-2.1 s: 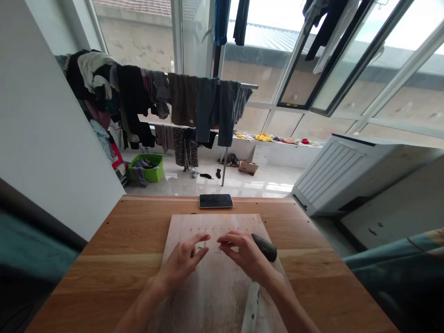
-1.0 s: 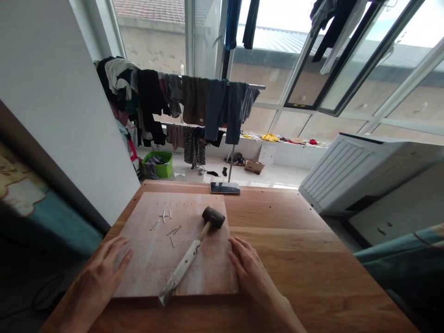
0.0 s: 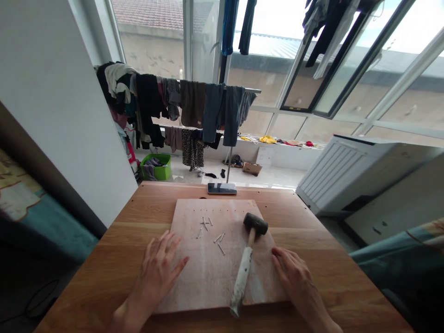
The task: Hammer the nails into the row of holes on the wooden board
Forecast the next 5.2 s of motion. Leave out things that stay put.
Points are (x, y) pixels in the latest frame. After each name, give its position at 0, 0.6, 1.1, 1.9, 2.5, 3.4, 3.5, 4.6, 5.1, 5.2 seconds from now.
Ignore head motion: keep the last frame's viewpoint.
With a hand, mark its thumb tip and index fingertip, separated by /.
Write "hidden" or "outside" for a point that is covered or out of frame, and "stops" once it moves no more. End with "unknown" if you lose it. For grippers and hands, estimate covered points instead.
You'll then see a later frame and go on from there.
black-headed mallet with white handle: (247, 254) (247, 256) (253, 255) (262, 246) (264, 247) (265, 246) stops
left hand: (186, 255)/(182, 240) (231, 247)/(238, 236) (232, 240)/(245, 236) (229, 228)/(234, 235) (230, 231)/(232, 235) (224, 218)/(226, 219) (222, 220)/(223, 221) (229, 258)/(234, 254) (230, 258)/(237, 257) (233, 258)/(238, 258)
right hand: (273, 257)/(270, 251) (241, 253)/(240, 248) (250, 251)/(245, 243) (257, 238)/(253, 226) (258, 237)/(256, 229) stops

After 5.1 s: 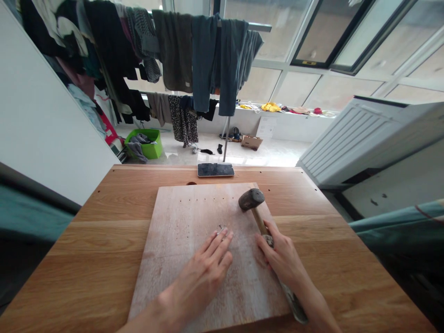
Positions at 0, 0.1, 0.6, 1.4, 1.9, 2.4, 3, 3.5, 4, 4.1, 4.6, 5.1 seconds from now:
black-headed mallet with white handle: (269, 242) (269, 242) (270, 242) (271, 244) (273, 241) (268, 223) (268, 225) (268, 226) (268, 226) (268, 226) (270, 225) (274, 224)
silver nail: hidden hidden hidden hidden (227, 206) (242, 195) stops
left hand: (222, 262)/(231, 258) (227, 262)/(233, 259) (228, 260)/(235, 255) (227, 265)/(235, 258) (230, 209)/(232, 211) (244, 197)/(248, 196) (242, 194)/(246, 194) (243, 197)/(248, 196) (242, 197)/(246, 196) (243, 197)/(246, 196) (244, 197)/(246, 197) (247, 194)/(242, 192)
right hand: (258, 234)/(256, 221) (258, 233)/(256, 221) (259, 233)/(257, 221) (258, 234)/(258, 223) (256, 227)/(253, 222) (258, 210)/(257, 210) (259, 207)/(256, 207) (259, 207)/(256, 206) (259, 207)/(256, 207) (258, 207)/(256, 206) (255, 205)/(256, 208) (259, 198)/(260, 206)

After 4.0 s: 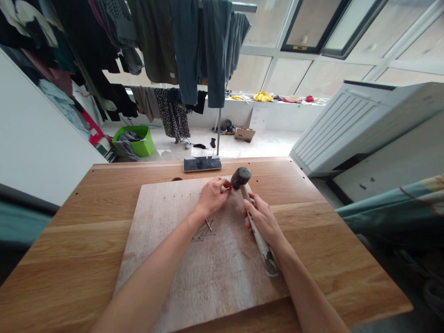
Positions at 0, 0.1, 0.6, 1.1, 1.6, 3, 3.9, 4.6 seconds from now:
black-headed mallet with white handle: (253, 217) (253, 218) (254, 217) (259, 215) (259, 214) (260, 221) stops
left hand: (229, 191)/(232, 189) (229, 190)/(232, 189) (231, 190)/(232, 190) (233, 187)/(229, 186) (233, 188)/(229, 185) (232, 189)/(229, 185) (225, 196)/(221, 193) (214, 228)/(211, 223)
right hand: (243, 200)/(241, 199) (243, 200)/(241, 199) (240, 198)/(242, 200) (243, 191)/(245, 199) (242, 193)/(246, 202) (246, 197)/(244, 203) (247, 199)/(246, 206) (247, 200)/(246, 207)

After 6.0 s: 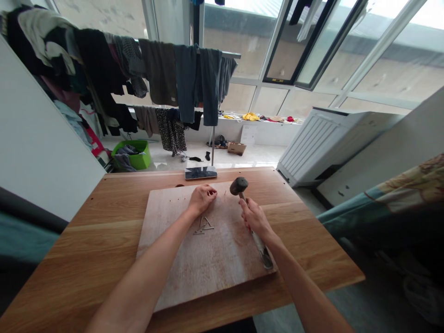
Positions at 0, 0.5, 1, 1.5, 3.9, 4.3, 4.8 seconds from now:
black-headed mallet with white handle: (251, 218) (239, 217) (239, 216) (240, 218) (249, 231) (246, 225) (230, 217)
right hand: (241, 200)/(240, 206) (225, 199)/(225, 206) (226, 200)/(226, 205) (228, 200)/(227, 206) (238, 214)/(236, 218) (233, 207)/(233, 214) (217, 201)/(217, 207)

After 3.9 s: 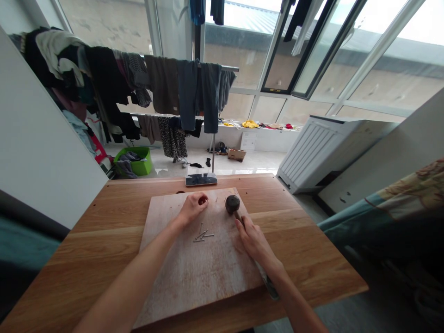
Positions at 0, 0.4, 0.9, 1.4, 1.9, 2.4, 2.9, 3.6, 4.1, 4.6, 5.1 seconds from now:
black-headed mallet with white handle: (248, 239) (246, 232) (230, 224) (242, 239) (242, 240) (242, 240) (242, 240) (222, 223) (221, 224) (221, 224) (233, 239)
silver nail: hidden hidden hidden hidden (204, 228) (198, 200) stops
left hand: (211, 202)/(209, 199) (211, 201)/(209, 198) (210, 201)/(208, 198) (206, 207)/(203, 206) (203, 222)/(207, 221) (200, 201)/(202, 201) (199, 203)/(201, 202) (198, 203)/(201, 198) (197, 204)/(201, 198) (197, 205)/(202, 199) (200, 209)/(199, 210)
right hand: (238, 221)/(236, 225) (232, 214)/(233, 221) (217, 208)/(217, 214) (226, 221)/(227, 229) (228, 221)/(229, 230) (230, 221)/(230, 229) (229, 220)/(231, 230) (209, 207)/(209, 213) (208, 209)/(209, 215) (208, 210)/(209, 215) (221, 222)/(221, 230)

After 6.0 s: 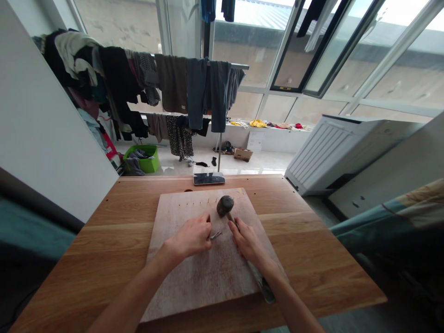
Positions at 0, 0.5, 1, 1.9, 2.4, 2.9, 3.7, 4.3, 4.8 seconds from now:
black-headed mallet with white handle: (242, 240) (242, 240) (242, 240) (242, 239) (224, 222) (223, 224) (246, 243) stops
silver nail: (210, 237) (198, 209) (199, 202) stops
silver nail: hidden (215, 237) (215, 237) (215, 237) (215, 237) (215, 237) (215, 237) (219, 236) (192, 204)
left hand: (206, 239)/(207, 243) (196, 210)/(199, 213) (197, 203)/(200, 205) (199, 202)/(201, 204) (199, 202)/(201, 204) (198, 203)/(200, 205) (201, 202)/(200, 204) (220, 240)/(221, 241) (188, 205)/(191, 207)
right hand: (230, 222)/(229, 230) (230, 223)/(230, 230) (230, 222)/(230, 230) (229, 221)/(230, 230) (209, 207)/(212, 214) (209, 209)/(210, 216) (232, 225)/(233, 234) stops

